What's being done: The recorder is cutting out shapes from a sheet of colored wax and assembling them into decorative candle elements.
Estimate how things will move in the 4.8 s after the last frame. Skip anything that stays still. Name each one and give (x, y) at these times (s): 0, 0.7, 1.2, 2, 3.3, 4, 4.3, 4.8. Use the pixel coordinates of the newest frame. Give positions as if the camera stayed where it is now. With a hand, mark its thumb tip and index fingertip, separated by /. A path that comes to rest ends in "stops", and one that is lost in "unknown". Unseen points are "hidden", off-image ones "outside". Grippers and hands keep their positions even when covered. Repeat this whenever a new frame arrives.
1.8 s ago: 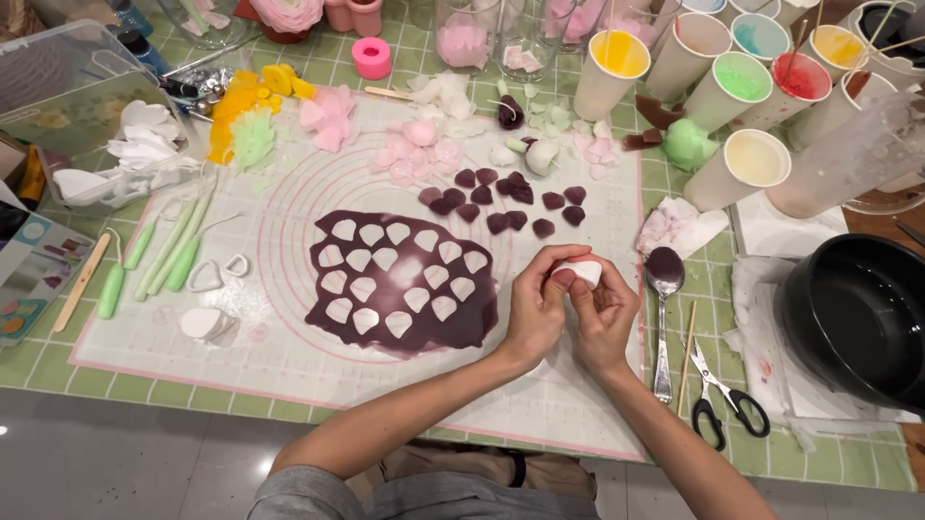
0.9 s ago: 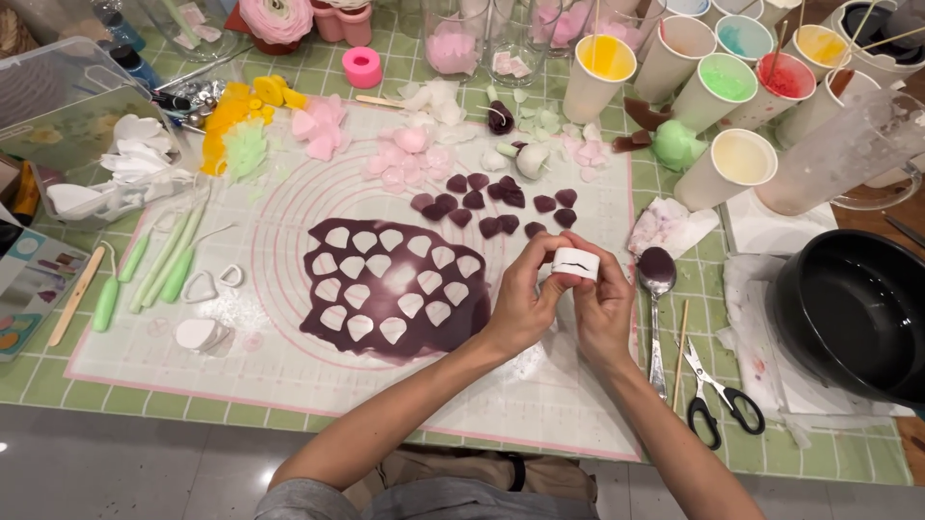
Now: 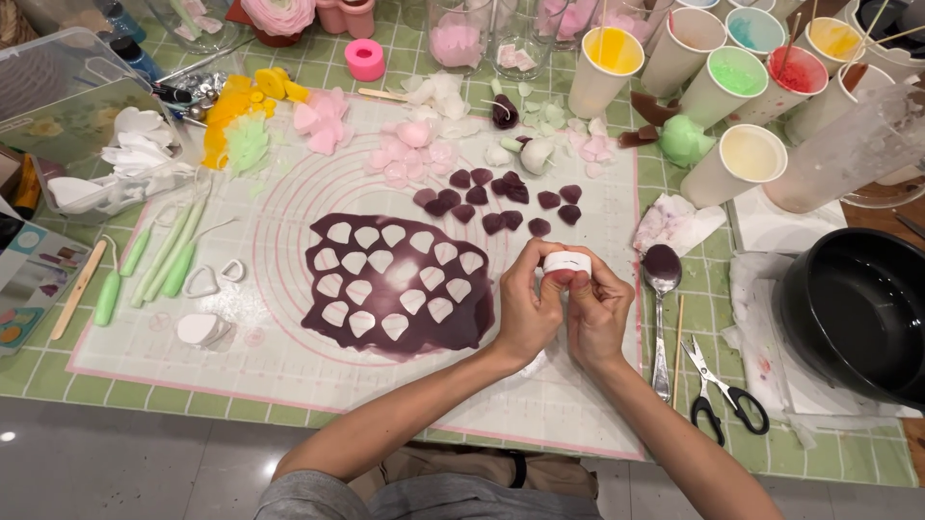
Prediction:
white petal mold half, concave: (567, 267) (582, 249) (614, 232) (578, 261) (607, 271) (614, 267) (615, 264) (628, 259)
white petal mold half, convex: (568, 257) (564, 253) (552, 321) (557, 331) stops
dark purple wax petal: hidden hidden (617, 227) (573, 263) (464, 177) hidden hidden hidden
left hand: (567, 262)/(562, 261) (560, 237)/(563, 234) (556, 289)/(551, 291) (563, 261)/(565, 245) (464, 184)/(467, 179) (497, 188)/(495, 186) (514, 217)/(517, 204) (540, 310)/(554, 279)
right hand: (580, 272)/(566, 249) (581, 259)/(575, 225) (649, 234)/(610, 213) (589, 262)/(570, 242) (585, 250)/(577, 245) (608, 239)/(596, 237) stops

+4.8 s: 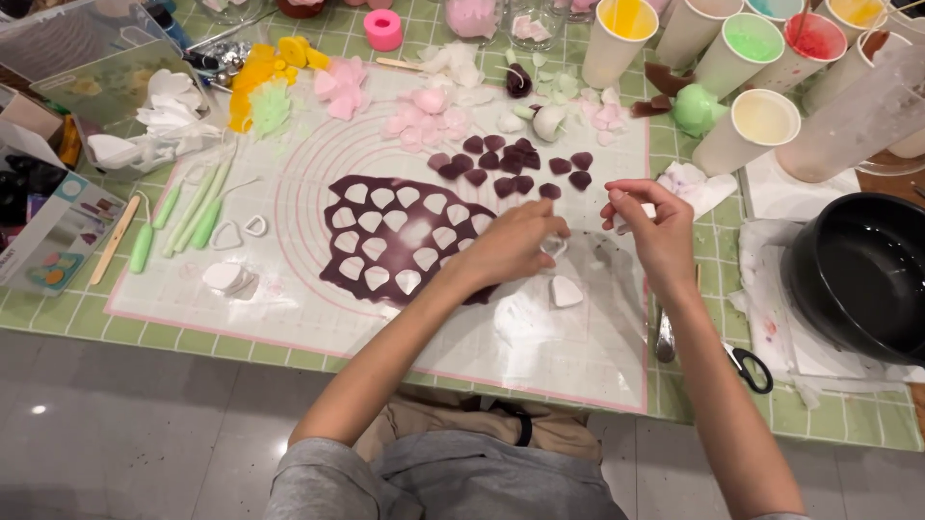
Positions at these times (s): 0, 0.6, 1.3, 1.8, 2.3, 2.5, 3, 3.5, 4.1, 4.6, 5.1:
white petal mold half, concave: (636, 215) (611, 236) (525, 269) (530, 268) (529, 266) (528, 265) (523, 263) (519, 267) (530, 277) (520, 272) (542, 262)
white petal-shaped outline cutter: (554, 244) (425, 268) (446, 278) (483, 263) (486, 264) (488, 265) (487, 263) (486, 265) (487, 261) (488, 265) (489, 238)
left hand: (548, 268)/(563, 238) (428, 291)/(431, 252) (448, 301)/(451, 264) (485, 284)/(492, 249) (482, 274)/(484, 246) (485, 272)/(485, 252) (481, 270)/(477, 258) (478, 269)/(480, 257) (480, 279)/(486, 253) (479, 278)/(488, 253) (496, 240)/(495, 226)
right hand: (616, 194)/(606, 190) (576, 235)/(571, 226) (501, 277)/(499, 263) (509, 274)/(504, 254) (493, 283)/(498, 252) (493, 280)/(498, 260) (491, 281)/(498, 263) (488, 282)/(493, 264) (497, 299)/(504, 247) (488, 295)/(494, 251) (500, 277)/(499, 226)

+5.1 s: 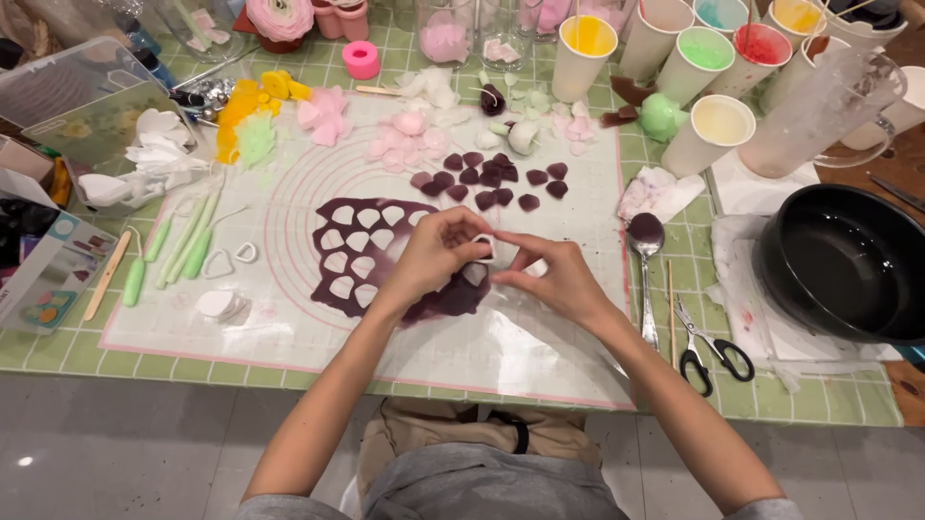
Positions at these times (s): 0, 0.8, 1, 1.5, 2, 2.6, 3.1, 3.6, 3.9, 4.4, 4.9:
white petal mold half, concave: (535, 267) (590, 272) (586, 278) (610, 267) (610, 266) (576, 258) (580, 247) (606, 241) (600, 242) (592, 254) (597, 251)
white petal mold half, convex: hidden (555, 296) (555, 296) (555, 296) (555, 296) (555, 296) (555, 296) (560, 296) (581, 250) (584, 248) (596, 241)
white petal-shaped outline cutter: (483, 247) (541, 252) (540, 256) (529, 244) (533, 231) hidden hidden hidden hidden hidden hidden
dark purple wax petal: (483, 247) (540, 252) (540, 256) (566, 243) (574, 236) (573, 256) (581, 247) (611, 240) (601, 242) hidden hidden
left hand: (490, 249)/(488, 236) (546, 253)/(542, 242) (541, 261)/(544, 246) (532, 237)/(544, 231) (565, 237)/(561, 240) (574, 248)/(560, 245) (579, 240)/(566, 225) (547, 325)/(564, 288) (584, 285)/(583, 239) (587, 274)/(589, 233) (603, 255)/(586, 207)
right hand: (496, 284)/(492, 235) (550, 270)/(546, 238) (547, 276)/(542, 248) (579, 256)/(572, 255) (590, 247)/(577, 249) (594, 241)/(559, 237) (601, 236)/(569, 226) (637, 232)/(603, 226) (632, 232)/(588, 230) (610, 238)/(576, 235) (599, 251)/(586, 228)

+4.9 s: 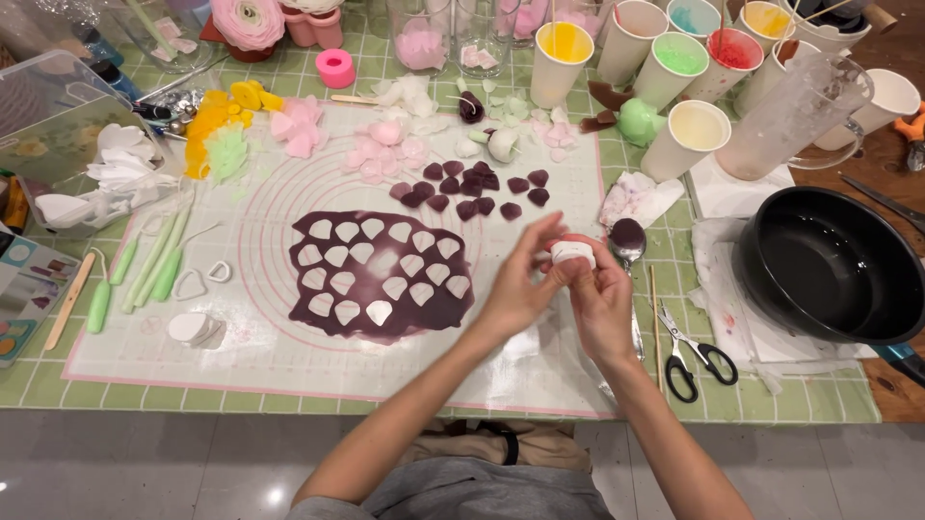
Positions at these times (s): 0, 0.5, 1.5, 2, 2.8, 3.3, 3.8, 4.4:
white petal mold half, concave: (572, 259) (565, 263) (560, 233) (569, 231) (562, 247) (557, 243) (581, 228) (595, 249)
white petal mold half, convex: (571, 250) (565, 254) (550, 229) (523, 229) hidden hidden (516, 263) (516, 263)
dark purple wax petal: hidden hidden hidden (570, 229) (554, 242) (549, 239) (485, 201) (490, 218)
left hand: (578, 263)/(561, 215) (559, 254)/(562, 243) (560, 255)/(561, 207) (536, 246)/(533, 220) (554, 252)/(553, 228) (548, 244)/(541, 239) (481, 213)/(476, 211) (510, 293)/(505, 284)
right hand: (575, 260)/(561, 235) (567, 256)/(560, 247) (574, 218)/(549, 216) (591, 227)/(567, 213) (574, 240)/(564, 245) (563, 241)/(559, 237) (598, 224)/(582, 220) (617, 226)/(599, 234)

